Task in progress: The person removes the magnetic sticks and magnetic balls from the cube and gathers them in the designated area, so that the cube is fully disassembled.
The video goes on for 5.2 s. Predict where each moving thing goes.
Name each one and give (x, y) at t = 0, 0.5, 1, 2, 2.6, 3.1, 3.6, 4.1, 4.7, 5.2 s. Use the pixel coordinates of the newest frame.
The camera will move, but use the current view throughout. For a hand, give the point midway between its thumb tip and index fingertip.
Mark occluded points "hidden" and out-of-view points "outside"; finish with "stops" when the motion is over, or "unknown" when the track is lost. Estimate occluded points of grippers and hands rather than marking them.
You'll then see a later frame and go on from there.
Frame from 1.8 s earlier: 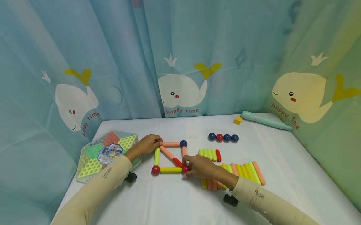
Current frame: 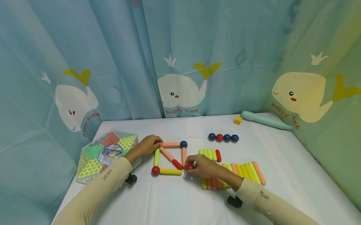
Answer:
red magnetic ball: (190, 168) (235, 135) (245, 137) stops
long pink magnetic stick: (184, 157) (184, 157) (184, 157) (184, 157) (184, 157) (184, 157) (188, 158) (192, 155) (193, 150) (196, 146)
right hand: (193, 170) (238, 137) (249, 138) (257, 139) (208, 143) (191, 150) (193, 151) (195, 152) (194, 148) (196, 143)

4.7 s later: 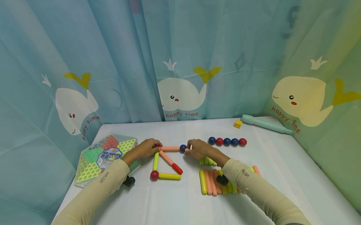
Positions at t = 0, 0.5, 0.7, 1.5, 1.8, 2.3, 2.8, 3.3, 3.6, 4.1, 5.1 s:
long pink magnetic stick: (193, 154) (196, 150) (208, 153) (266, 179) (266, 179) (264, 177) stops
blue magnetic ball: (183, 148) (183, 148) (183, 148) (183, 148) (183, 148) (183, 148) (183, 148) (182, 147) (181, 147) (203, 140) (252, 141)
right hand: (193, 152) (196, 147) (207, 149) (269, 169) (268, 170) (268, 165) (214, 145) (186, 150) (186, 150) (207, 142) (257, 142)

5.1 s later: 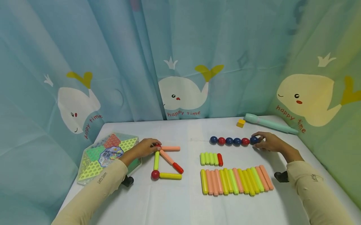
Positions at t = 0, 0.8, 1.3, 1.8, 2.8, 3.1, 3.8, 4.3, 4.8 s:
short red magnetic stick: (178, 167) (178, 167) (178, 167) (176, 167) (180, 163) (196, 157) (229, 158) (225, 159) (224, 159)
right hand: (260, 142) (268, 137) (209, 149) (181, 170) (184, 163) (202, 159) (233, 159) (230, 160) (231, 153)

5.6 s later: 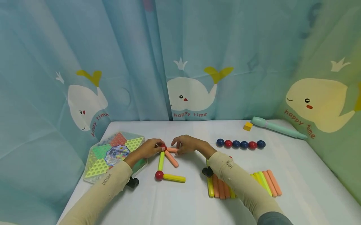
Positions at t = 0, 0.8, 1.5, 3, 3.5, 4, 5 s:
long pink magnetic stick: (175, 150) (175, 150) (196, 142) (280, 182) stops
long pink magnetic stick: (171, 159) (171, 159) (171, 159) (171, 159) (171, 159) (171, 159) (182, 153)
right hand: (181, 151) (178, 151) (197, 140) (284, 174) (253, 153) (183, 153) (184, 150)

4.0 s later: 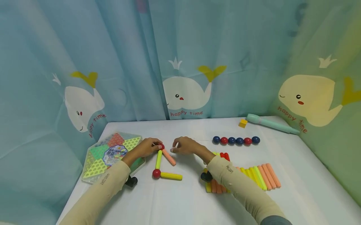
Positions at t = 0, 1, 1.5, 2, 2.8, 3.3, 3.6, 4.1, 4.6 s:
long pink magnetic stick: (169, 157) (179, 151) (225, 150) (282, 171) (279, 175) stops
right hand: (180, 150) (181, 148) (227, 146) (281, 164) (277, 159) (219, 152) (180, 167) (170, 179) (172, 178)

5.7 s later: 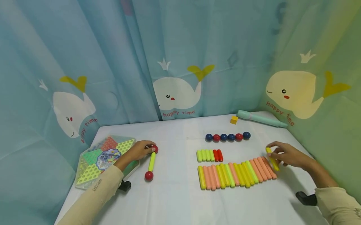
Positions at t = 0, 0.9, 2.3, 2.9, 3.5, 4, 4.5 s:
long yellow magnetic stick: (272, 159) (273, 166) stops
red magnetic ball: (155, 149) (155, 149) (171, 152) (173, 153) (225, 134) (259, 135) (255, 135)
long lime green magnetic stick: (152, 162) (152, 162) (159, 160) stops
red magnetic ball: (149, 176) (149, 176) (148, 165) stops
left hand: (162, 148) (159, 146) (161, 165) stops
right hand: (272, 152) (268, 148) (175, 156) (178, 156) (229, 135) (263, 135) (261, 135)

